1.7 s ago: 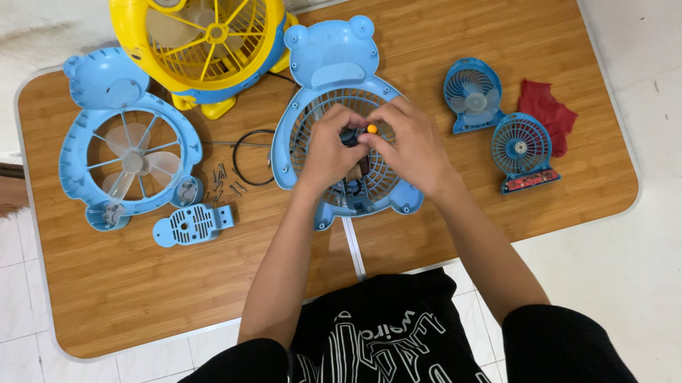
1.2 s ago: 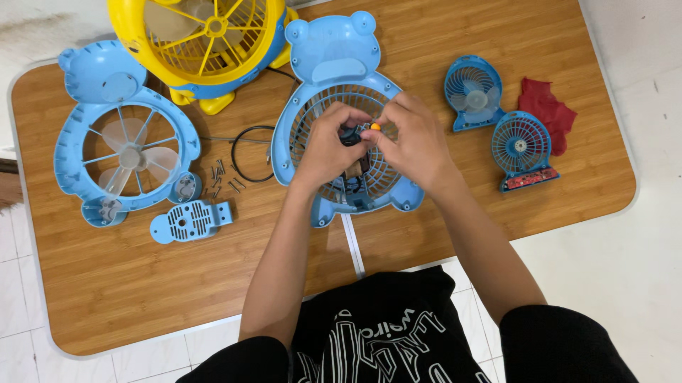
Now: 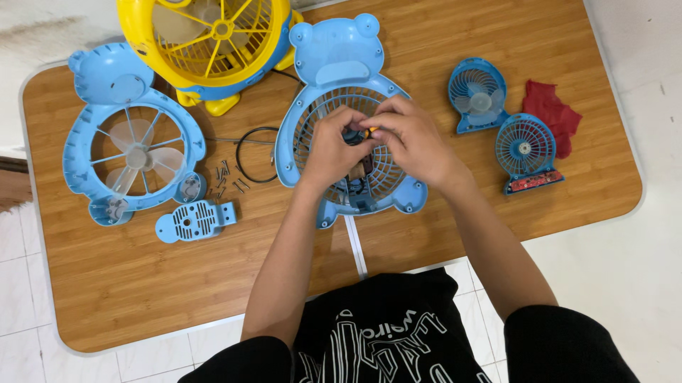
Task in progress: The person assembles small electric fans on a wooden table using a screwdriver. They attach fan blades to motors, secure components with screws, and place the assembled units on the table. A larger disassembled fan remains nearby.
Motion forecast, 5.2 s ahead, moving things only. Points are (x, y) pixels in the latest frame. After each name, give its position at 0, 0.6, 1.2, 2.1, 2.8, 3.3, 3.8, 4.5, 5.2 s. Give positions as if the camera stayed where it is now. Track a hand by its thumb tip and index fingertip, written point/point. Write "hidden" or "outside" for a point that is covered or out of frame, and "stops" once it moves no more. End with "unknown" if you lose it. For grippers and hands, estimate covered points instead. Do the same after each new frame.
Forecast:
black and orange screwdriver: (369, 132) (372, 129) (370, 131) (366, 129) (206, 156) (183, 187) (189, 189) (184, 192) (184, 192)
left hand: (377, 141)/(367, 125) (377, 141)/(371, 123) (377, 142)/(368, 123) (370, 140)/(363, 123) (205, 151)/(199, 148) (185, 183)/(179, 180) (192, 188)/(183, 183) (183, 188)/(180, 185) (183, 188)/(178, 183)
right hand: (375, 136)/(362, 123) (365, 135)/(382, 123) (378, 130)/(369, 123) (365, 138)/(365, 117) (259, 161)/(254, 148) (226, 190)/(227, 187) (236, 184)/(239, 175) (217, 178)/(213, 160) (214, 180)/(209, 178)

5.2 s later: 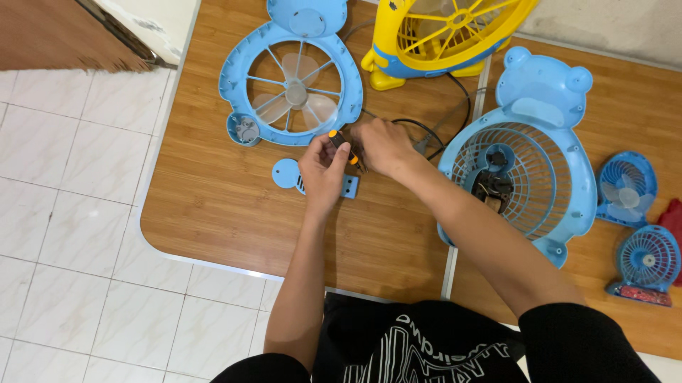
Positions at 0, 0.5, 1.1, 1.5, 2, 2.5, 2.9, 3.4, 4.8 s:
black and orange screwdriver: (343, 148) (344, 145) (476, 144) (503, 154) (498, 158) (507, 163) (519, 172) (527, 181) (535, 186)
small metal screw: hidden (384, 136) (521, 182) (511, 184) hidden hidden hidden hidden hidden
left hand: (346, 145)/(342, 137) (347, 139)/(342, 137) (483, 142)/(478, 129) (511, 154)/(505, 141) (506, 158)/(500, 145) (514, 167)/(507, 152) (525, 177)/(521, 154) (529, 189)/(537, 165) (529, 196)/(545, 177)
right hand: (366, 149)/(361, 144) (386, 141)/(384, 132) (534, 177)/(527, 168) (514, 185)/(518, 178) (501, 193)/(504, 188) (500, 195)/(504, 190) (497, 199)/(503, 192) (497, 199)/(502, 188) (548, 186)/(552, 171)

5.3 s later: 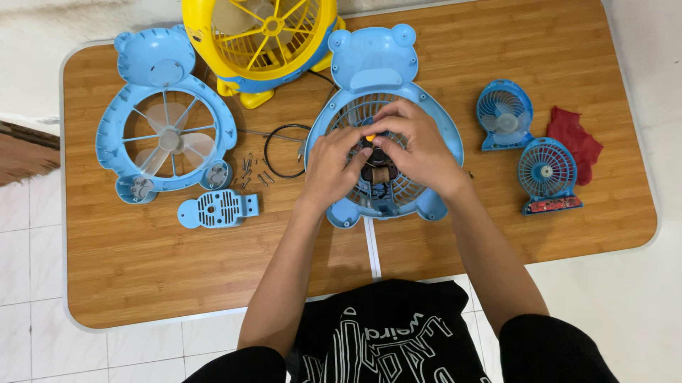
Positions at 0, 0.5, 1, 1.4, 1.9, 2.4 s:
right hand: (375, 142)/(367, 132) (360, 146)/(381, 138) (375, 146)/(369, 139) (371, 145)/(389, 135) (378, 140)/(377, 133) (374, 141)/(385, 131)

